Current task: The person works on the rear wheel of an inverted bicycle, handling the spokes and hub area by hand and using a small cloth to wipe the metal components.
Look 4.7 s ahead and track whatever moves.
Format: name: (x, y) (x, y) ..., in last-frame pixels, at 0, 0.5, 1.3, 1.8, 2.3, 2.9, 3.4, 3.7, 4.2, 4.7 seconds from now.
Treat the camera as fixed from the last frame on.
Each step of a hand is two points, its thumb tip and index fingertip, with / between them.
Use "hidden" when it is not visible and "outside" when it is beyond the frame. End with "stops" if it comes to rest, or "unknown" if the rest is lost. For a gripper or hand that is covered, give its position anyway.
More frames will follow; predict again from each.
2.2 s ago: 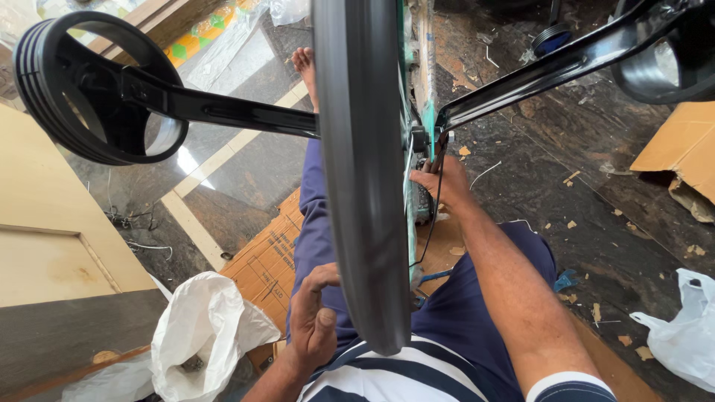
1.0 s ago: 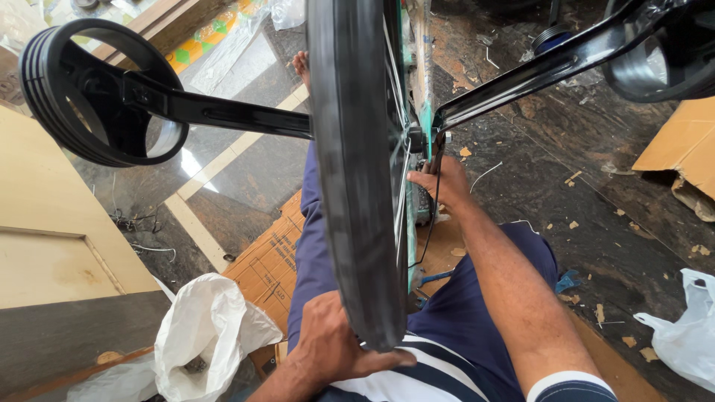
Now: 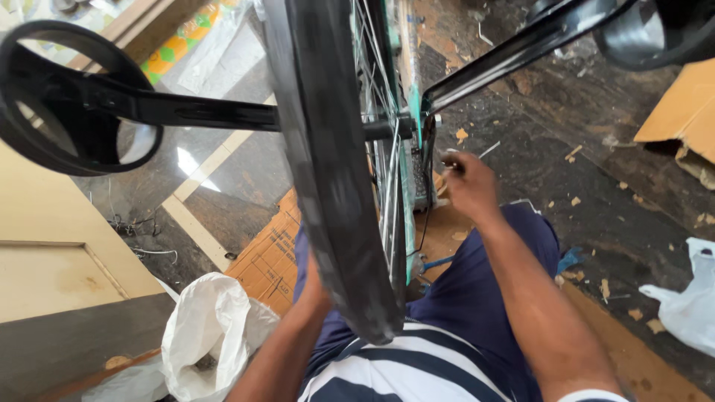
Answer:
bicycle rear wheel with black knobby tire: (337, 151) (332, 162) (330, 162) (331, 167) (326, 165) hidden hidden hidden hidden hidden
small round metal spoke wrench: (452, 165) (416, 243) (402, 238) (405, 247) hidden hidden hidden (419, 259) (407, 230) (411, 224)
left hand: (363, 230)/(365, 222) (398, 218)/(380, 198) (392, 216)/(385, 205) (396, 233)/(393, 225) (404, 239)/(395, 233) unknown
right hand: (446, 170)/(447, 154) (420, 253)/(417, 231) (400, 252)/(405, 229) (425, 271)/(409, 246) (419, 287)/(416, 253) (419, 295)/(415, 257) (425, 292)/(418, 261) (423, 289)/(415, 261) (400, 238)/(403, 225) (411, 223)/(410, 221)

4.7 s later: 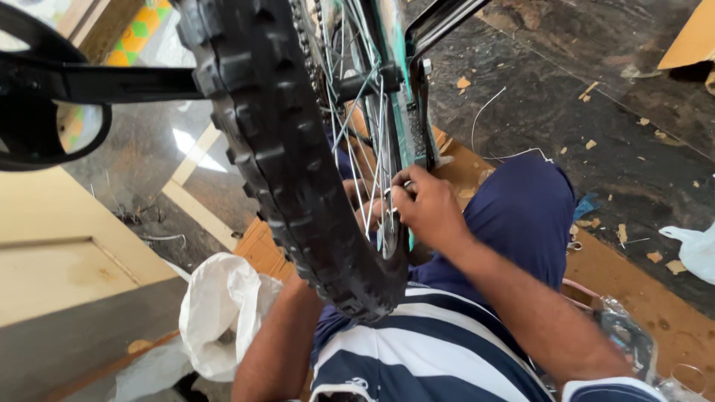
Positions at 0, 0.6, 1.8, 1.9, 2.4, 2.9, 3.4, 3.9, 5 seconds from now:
small round metal spoke wrench: (398, 192) (392, 205) hidden hidden (392, 213) (393, 200) (409, 205) (391, 210) hidden
right hand: (397, 191)/(397, 189) (393, 215)/(392, 193) (406, 274)/(400, 235) (407, 284)/(402, 242) (406, 233)/(395, 199) (386, 202)/(380, 196) (418, 199)/(408, 185) (391, 213)/(386, 197) (385, 208)/(380, 193)

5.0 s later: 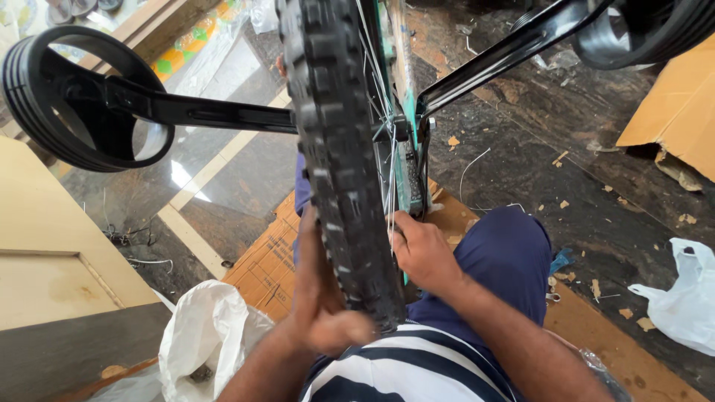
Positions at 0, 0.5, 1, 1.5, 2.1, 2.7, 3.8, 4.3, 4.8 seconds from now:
bicycle rear wheel with black knobby tire: (344, 151) (345, 155) (339, 155) (336, 155) (329, 142) (343, 156) (340, 156) stops
left hand: (382, 289)/(318, 203) (371, 305)/(346, 194) (341, 266)/(339, 247) (332, 266)/(335, 253) (302, 196)/(304, 155) (346, 260)/(349, 239) (338, 336)/(342, 270) (396, 336)/(365, 279) (392, 324)/(366, 289)
right hand: (393, 233)/(389, 219) (417, 233)/(410, 223) (402, 172)/(416, 155) (394, 174)/(411, 175) stops

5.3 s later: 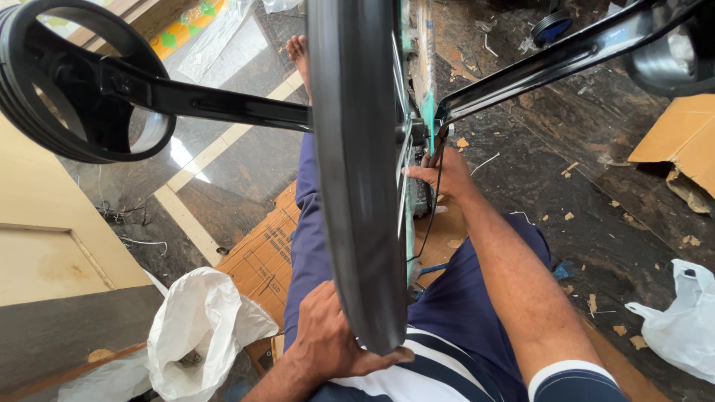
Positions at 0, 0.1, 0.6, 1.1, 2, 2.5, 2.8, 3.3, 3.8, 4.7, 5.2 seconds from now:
bicycle rear wheel with black knobby tire: (359, 154) (361, 154) (358, 154) (360, 154) (356, 156) (347, 159) (344, 161) (349, 163) (350, 163) (338, 154) (336, 155)
small round metal spoke wrench: hidden hidden hidden hidden hidden (423, 246) (417, 230) (407, 230) (412, 236) (422, 231) (409, 228)
left hand: (413, 354)/(386, 301) (415, 360)/(386, 301) (413, 346)/(391, 304) (404, 339)/(388, 307) (360, 244)/(354, 240) (383, 236)/(385, 236) stops
right hand: (409, 174)/(426, 177) (408, 174)/(425, 176) (407, 172)/(426, 176) (407, 172)/(424, 173) (463, 194)/(455, 182) (428, 243)/(425, 228) (411, 236)/(415, 221) (405, 233)/(399, 227) (404, 243)/(402, 229) (420, 232)/(414, 218) (405, 238)/(403, 220)

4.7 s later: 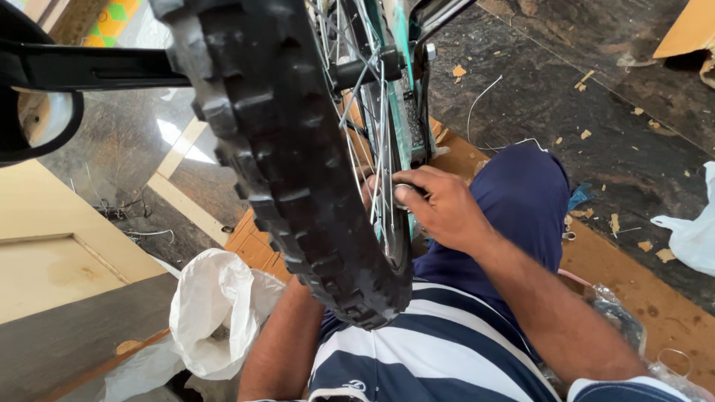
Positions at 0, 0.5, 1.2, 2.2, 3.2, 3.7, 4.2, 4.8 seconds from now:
small round metal spoke wrench: (406, 192) (392, 190) (411, 221) (418, 241) (404, 189) (394, 194) (403, 230) (415, 277)
left hand: (364, 208)/(368, 201) (359, 207)/(364, 199) (337, 184)/(343, 176) (374, 212)/(379, 199) (370, 194)/(372, 179) (356, 201)/(362, 184) (365, 202)/(373, 185) (379, 218)/(387, 197)
right hand: (403, 193)/(396, 179) (388, 202)/(385, 183) (412, 227)/(403, 196) (411, 255)/(407, 225) (413, 188)/(412, 173) (387, 205)/(383, 183) (415, 239)/(411, 213) (408, 298)/(411, 260)

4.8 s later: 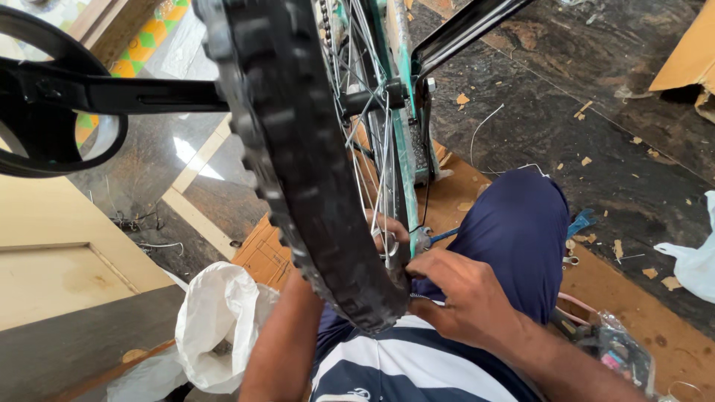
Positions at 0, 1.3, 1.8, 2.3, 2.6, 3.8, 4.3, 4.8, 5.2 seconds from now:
bicycle rear wheel with black knobby tire: (315, 136) (308, 141) (295, 144) (299, 141) (300, 141) (320, 129) (324, 117) (330, 130) (323, 142)
small round metal spoke wrench: (416, 288) (389, 222) (402, 210) (398, 204) (394, 206) hidden (410, 224) (399, 232) (405, 214)
left hand: (381, 230)/(390, 211) (372, 231)/(373, 209) (379, 227)/(383, 202) (376, 226)/(379, 203) (374, 223)/(378, 201) (372, 208)/(376, 192) (381, 228)/(386, 213) (373, 213)/(375, 199) (387, 217)/(389, 201)
right hand: (409, 309)/(412, 271) (379, 221)/(377, 205) (401, 214)/(397, 196) (397, 208)/(389, 197) (395, 213)/(388, 198) (414, 283)/(400, 243) (410, 234)/(401, 214) (393, 242)/(392, 224) (409, 208)/(400, 195)

